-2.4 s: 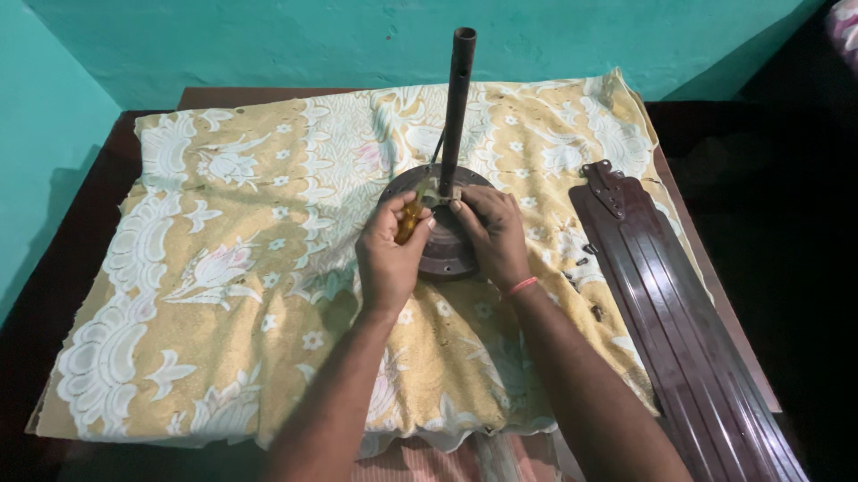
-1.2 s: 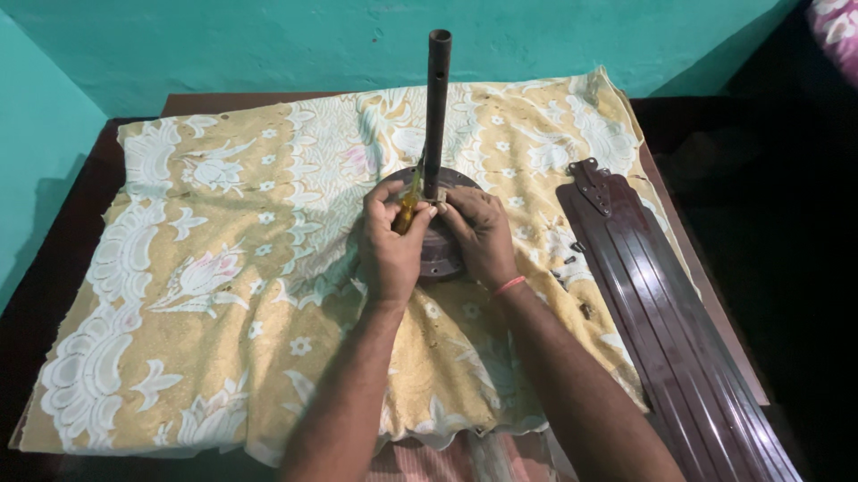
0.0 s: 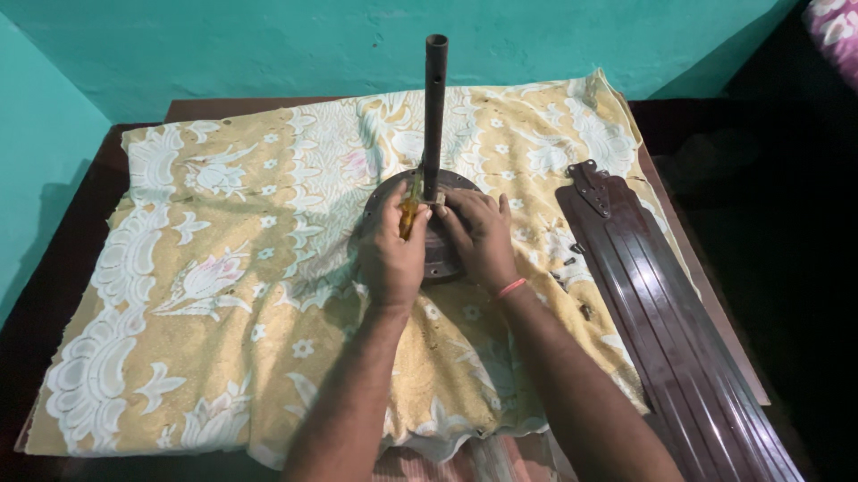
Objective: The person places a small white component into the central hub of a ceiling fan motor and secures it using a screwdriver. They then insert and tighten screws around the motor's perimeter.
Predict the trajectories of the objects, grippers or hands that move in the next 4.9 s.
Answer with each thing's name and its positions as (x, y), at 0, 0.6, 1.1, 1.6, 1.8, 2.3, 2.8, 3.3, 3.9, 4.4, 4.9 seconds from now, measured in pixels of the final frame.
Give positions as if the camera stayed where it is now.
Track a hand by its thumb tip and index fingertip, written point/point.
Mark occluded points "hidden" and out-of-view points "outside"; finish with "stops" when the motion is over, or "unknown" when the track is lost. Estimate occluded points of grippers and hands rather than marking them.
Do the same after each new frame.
left hand: (426, 211)/(402, 186) (428, 208)/(404, 207) (431, 209)/(407, 211) (424, 207)/(397, 213) (426, 212)/(399, 213) (424, 216)/(396, 223) (425, 212)/(393, 185) (425, 219)/(392, 180) (426, 213)/(384, 171) stops

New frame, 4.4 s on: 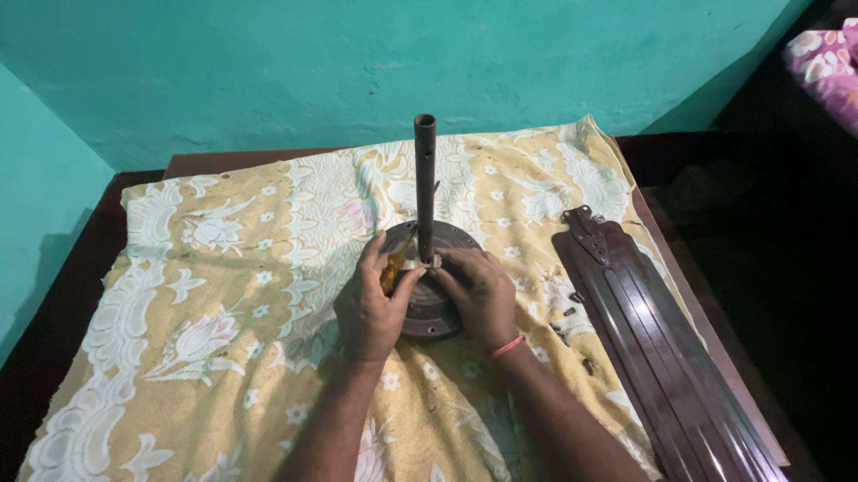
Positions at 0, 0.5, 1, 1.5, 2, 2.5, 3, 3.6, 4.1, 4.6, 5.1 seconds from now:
yellow-handled screwdriver: (405, 245) (406, 244) (412, 242) (410, 241) (408, 240) (386, 351) (400, 337) (400, 337) (402, 335) (397, 336) (390, 332)
left hand: (421, 271)/(377, 234) (422, 271)/(375, 230) (424, 269)/(392, 232) (425, 265)/(399, 233) (423, 265)/(403, 235) (383, 388)/(377, 355) (393, 371)/(390, 341) (394, 367)/(392, 338) (394, 367)/(393, 337) (396, 363)/(386, 333) (390, 351)/(387, 328)
right hand: (439, 272)/(442, 253) (436, 271)/(441, 253) (439, 274)/(438, 251) (437, 273)/(434, 250) (434, 272)/(435, 253) (429, 269)/(429, 255) stops

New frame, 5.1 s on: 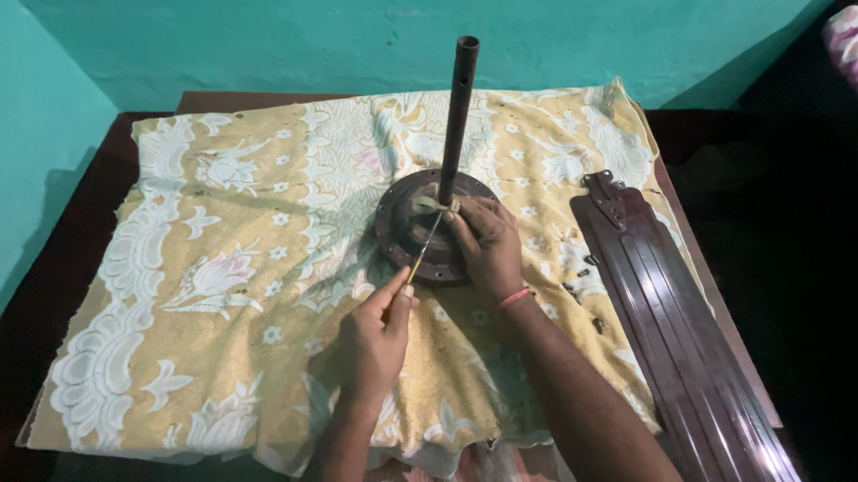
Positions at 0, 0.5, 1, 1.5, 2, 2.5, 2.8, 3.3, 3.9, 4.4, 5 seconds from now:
yellow-handled screwdriver: (410, 276) (408, 272) (406, 274) (415, 274) (411, 272) (405, 270) (403, 268) (408, 267) (373, 275) (390, 326) (403, 286)
left hand: (410, 293)/(407, 272) (407, 289)/(404, 265) (404, 283)/(403, 261) (420, 279)/(416, 260) (413, 284)/(416, 252) (411, 287)/(417, 253) (404, 275)/(415, 247) (411, 269)/(420, 245) (377, 271)/(373, 255) (401, 386)/(372, 321) (393, 311)/(393, 291)

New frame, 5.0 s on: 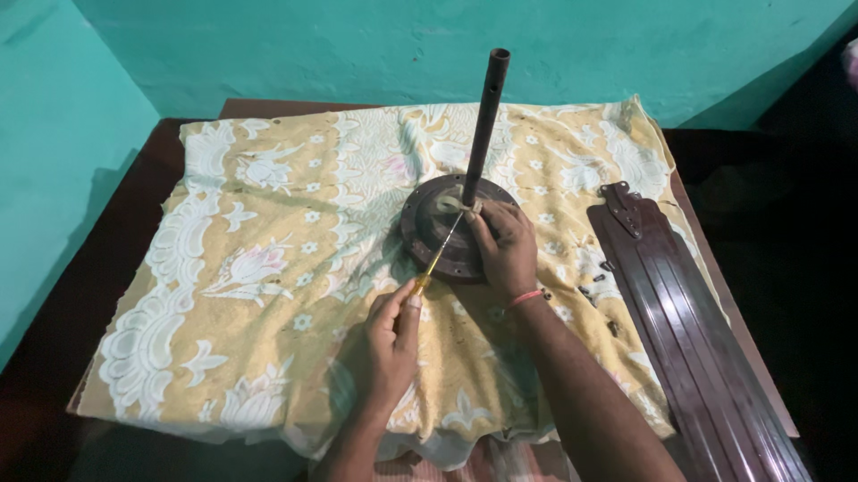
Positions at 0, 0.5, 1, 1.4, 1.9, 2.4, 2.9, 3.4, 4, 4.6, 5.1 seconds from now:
left hand: (415, 301)/(415, 283) (416, 303)/(414, 280) (412, 301)/(411, 277) (412, 303)/(410, 277) (411, 302)/(409, 276) (412, 302)/(409, 276) (420, 303)/(415, 275) (425, 291)/(418, 267) (419, 280)/(417, 276) (417, 280)/(415, 281) (421, 276)/(415, 261)

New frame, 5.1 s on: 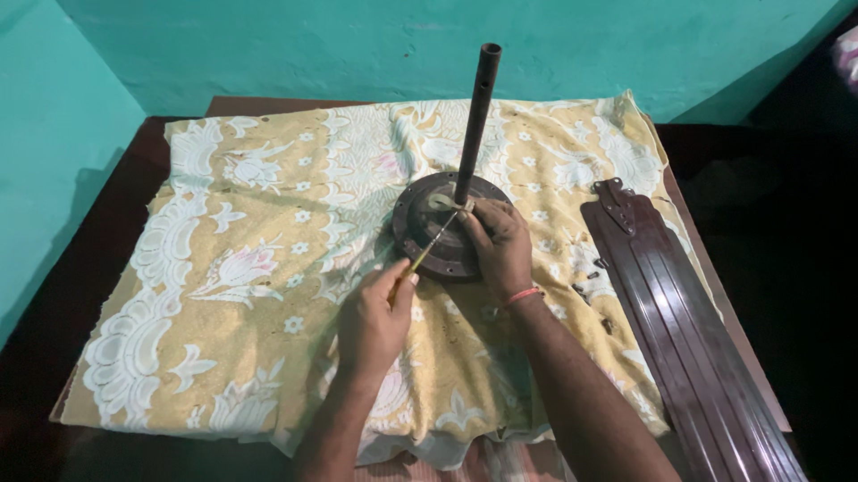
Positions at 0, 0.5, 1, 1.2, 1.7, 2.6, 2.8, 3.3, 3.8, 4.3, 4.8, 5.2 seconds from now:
yellow-handled screwdriver: (412, 268) (411, 267) (413, 269) (414, 268) (401, 256) (405, 261) (403, 260) (401, 256) (401, 254) (399, 254) stops
left hand: (413, 277)/(407, 262) (413, 277)/(404, 257) (414, 276)/(407, 262) (415, 273)/(409, 283) (402, 269)/(397, 250) (396, 276)/(402, 247) (399, 272)/(400, 249) (400, 265)/(397, 246) (402, 262)/(404, 245) (406, 257)/(396, 249) (397, 270)/(394, 247) (397, 270)/(395, 246)

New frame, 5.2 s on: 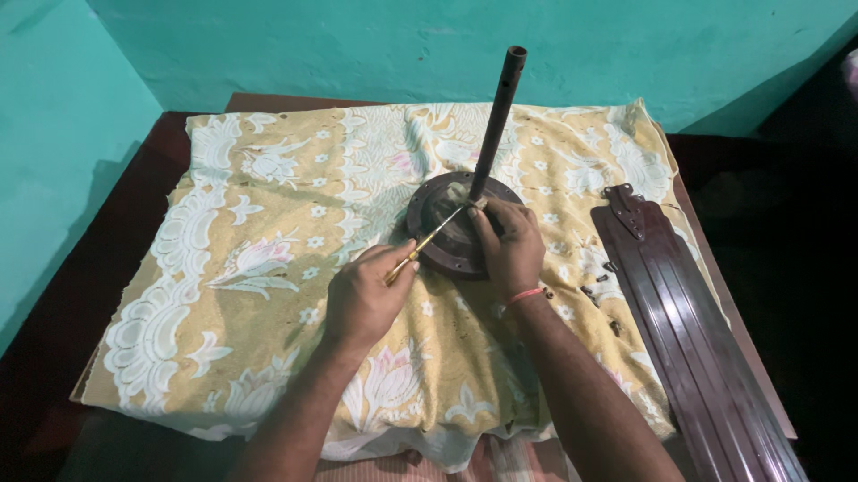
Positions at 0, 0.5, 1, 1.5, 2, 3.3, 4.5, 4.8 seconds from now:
left hand: (412, 264)/(410, 241) (415, 265)/(414, 243) (410, 259)/(407, 244) (417, 251)/(410, 240) (417, 248)/(412, 240) (408, 277)/(412, 259) (408, 274)/(428, 281) (407, 275)/(426, 275)

